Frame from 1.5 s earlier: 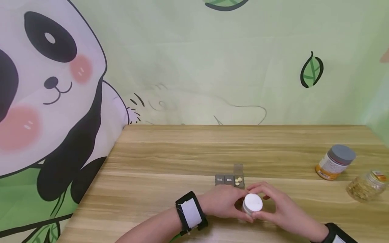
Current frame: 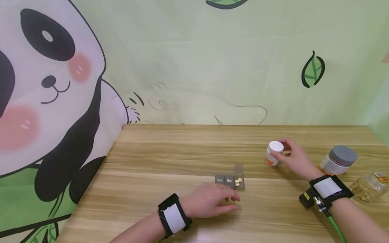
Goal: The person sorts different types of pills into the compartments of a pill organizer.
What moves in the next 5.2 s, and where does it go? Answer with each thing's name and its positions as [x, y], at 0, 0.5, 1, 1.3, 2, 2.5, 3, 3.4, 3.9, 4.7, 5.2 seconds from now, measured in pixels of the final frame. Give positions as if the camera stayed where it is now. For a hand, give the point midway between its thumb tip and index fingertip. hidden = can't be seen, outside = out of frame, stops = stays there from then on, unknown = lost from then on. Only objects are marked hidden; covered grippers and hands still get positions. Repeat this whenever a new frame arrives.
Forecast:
left hand: [233, 198] [224, 177] [222, 177] [222, 177] [222, 177] [220, 177] stops
right hand: [265, 145] [252, 155] [232, 161] [231, 163] [232, 182] [233, 183] [222, 177] [221, 178] [223, 180] [225, 175] [223, 163]

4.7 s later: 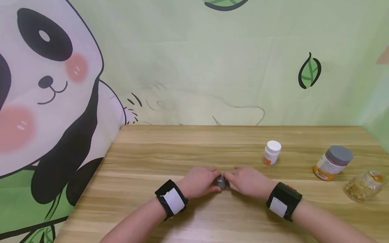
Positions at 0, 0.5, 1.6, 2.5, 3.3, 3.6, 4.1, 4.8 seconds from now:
gray pill jar with orange and white label: [329, 167] [329, 167] [329, 167] [330, 161] [289, 191] [265, 207] [245, 213] [243, 212]
gray jar lid with orange inside: [340, 155] [340, 155] [340, 155] [339, 150] [295, 180] [269, 196] [247, 204] [245, 204]
left hand: [216, 178] [216, 178] [215, 173] [215, 177] [221, 190] [223, 193] [229, 196] [243, 207]
right hand: [223, 176] [221, 163] [307, 171] [317, 150] [276, 182] [252, 196] [233, 202] [235, 200]

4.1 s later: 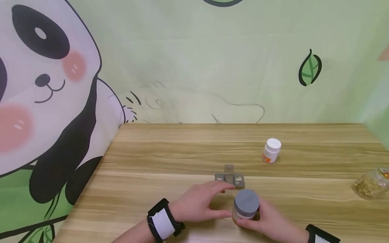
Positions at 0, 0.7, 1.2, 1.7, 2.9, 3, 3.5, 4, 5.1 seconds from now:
left hand: [229, 194] [243, 205] [239, 207] stops
right hand: [233, 201] [235, 199] [231, 198] [232, 201] [239, 197] [239, 198] [237, 195] [241, 198] [241, 199]

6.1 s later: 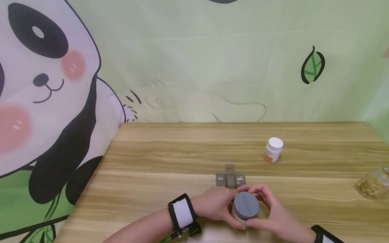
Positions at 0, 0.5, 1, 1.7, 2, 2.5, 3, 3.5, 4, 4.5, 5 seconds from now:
gray jar lid with orange inside: [246, 205] [246, 204] [246, 205] [246, 204] [246, 204] [246, 204] [246, 204] [246, 203] [246, 204] [245, 204] [252, 194]
right hand: [240, 200] [241, 192] [237, 198] [242, 196] [239, 197] [238, 194] [238, 197] [237, 193] [238, 198] [237, 196] [243, 190]

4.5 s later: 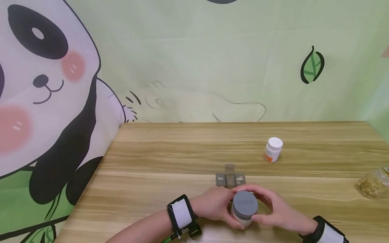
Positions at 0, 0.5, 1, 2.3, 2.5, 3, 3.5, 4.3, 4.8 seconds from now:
gray pill jar with orange and white label: [243, 214] [243, 214] [244, 212] [244, 212] [243, 212] [243, 212] [243, 212] [257, 184] [253, 176]
gray jar lid with orange inside: [245, 204] [251, 194] [275, 191] [287, 200] stops
left hand: [237, 208] [238, 208] [241, 208] [240, 207] [233, 202] [217, 173] [218, 177] stops
right hand: [237, 196] [243, 190] [263, 184] [266, 188] [256, 195] [237, 201] [233, 204] [243, 179] [240, 172]

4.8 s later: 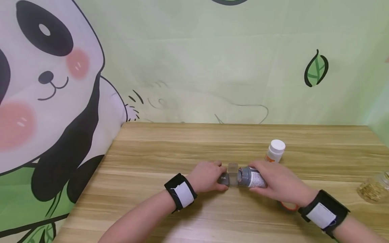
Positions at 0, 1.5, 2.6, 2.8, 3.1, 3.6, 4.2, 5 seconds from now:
gray pill jar with orange and white label: [255, 178] [248, 175] [245, 175] [245, 175] [252, 176] [255, 200] [247, 213] [247, 213]
left hand: [221, 177] [221, 177] [221, 177] [221, 178] [220, 177] [221, 177] [221, 177] [235, 196]
right hand: [242, 174] [238, 171] [237, 170] [238, 170] [240, 171] [243, 188] [238, 202] [270, 195]

